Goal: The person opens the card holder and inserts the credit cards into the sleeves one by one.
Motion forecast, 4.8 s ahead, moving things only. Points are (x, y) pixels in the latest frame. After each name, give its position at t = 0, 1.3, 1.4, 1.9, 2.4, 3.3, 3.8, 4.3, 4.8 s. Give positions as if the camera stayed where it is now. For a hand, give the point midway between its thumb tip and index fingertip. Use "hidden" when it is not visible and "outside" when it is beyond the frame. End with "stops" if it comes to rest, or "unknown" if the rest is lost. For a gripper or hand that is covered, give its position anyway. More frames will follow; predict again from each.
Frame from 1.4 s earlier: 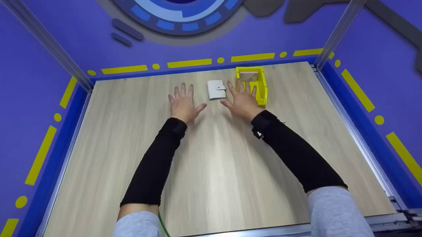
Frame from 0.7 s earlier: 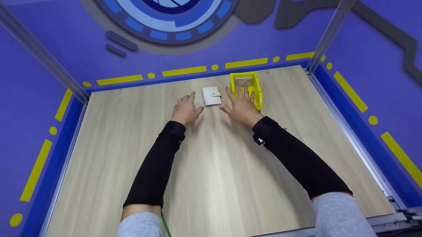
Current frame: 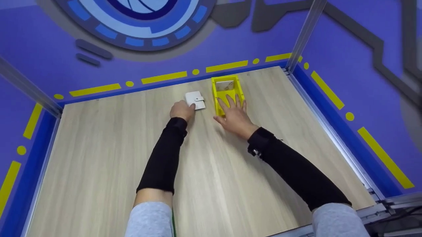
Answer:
white card holder: (195, 101) (186, 98) (186, 101) (188, 111) (188, 116) (188, 118) (190, 117) (192, 118) (193, 120)
left hand: (193, 110) (184, 108) (184, 110) (187, 122) (190, 127) (187, 128) (188, 128) (189, 130) (192, 132)

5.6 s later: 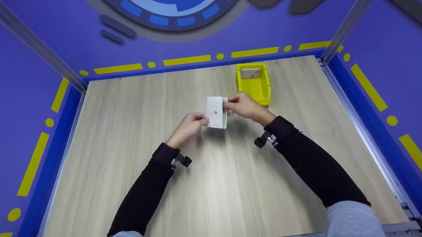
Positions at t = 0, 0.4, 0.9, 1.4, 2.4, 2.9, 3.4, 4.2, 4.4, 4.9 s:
white card holder: (216, 112) (220, 119) (218, 121) (215, 125) (217, 132) stops
left hand: (212, 122) (207, 119) (205, 119) (202, 121) (202, 129) stops
right hand: (224, 108) (230, 114) (231, 114) (231, 117) (234, 122) (233, 123) (231, 124) (230, 121) (230, 121) (233, 122)

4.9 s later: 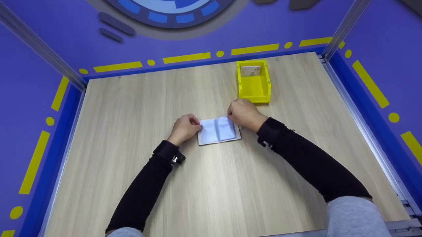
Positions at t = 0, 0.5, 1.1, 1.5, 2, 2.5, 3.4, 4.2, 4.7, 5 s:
left hand: (202, 128) (202, 128) (202, 128) (202, 129) (202, 129) (202, 130) (203, 138) stops
right hand: (233, 119) (232, 118) (232, 118) (230, 122) (224, 120) (214, 122) (217, 114) (260, 77) (265, 69) (264, 68)

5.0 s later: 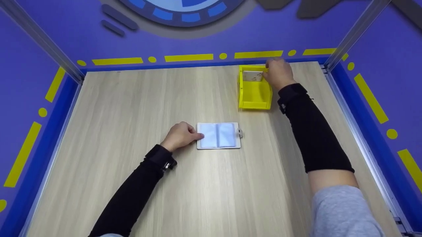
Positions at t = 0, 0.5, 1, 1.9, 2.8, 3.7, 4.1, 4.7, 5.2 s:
pale pink patterned card: (253, 76) (253, 76) (252, 76) (252, 74) (245, 73) (225, 128) (224, 131) (222, 131) (216, 133)
right hand: (266, 74) (263, 72) (263, 73) (264, 71) (257, 80) (237, 132) (238, 136) (235, 138) (231, 140)

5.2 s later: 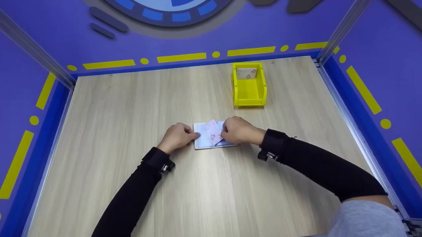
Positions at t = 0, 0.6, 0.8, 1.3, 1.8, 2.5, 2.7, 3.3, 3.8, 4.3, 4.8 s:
right hand: (229, 138) (225, 140) (223, 141) (220, 142) (219, 143) (222, 129) (227, 122) (229, 124) (229, 124) (226, 122) (225, 122)

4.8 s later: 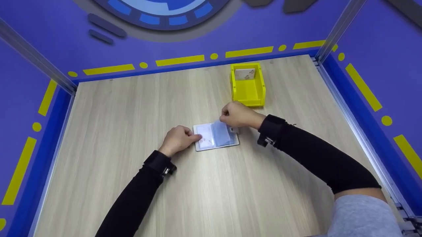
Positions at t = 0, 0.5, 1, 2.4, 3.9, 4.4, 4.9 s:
right hand: (224, 123) (212, 122) (207, 128) (229, 81) (255, 68) stops

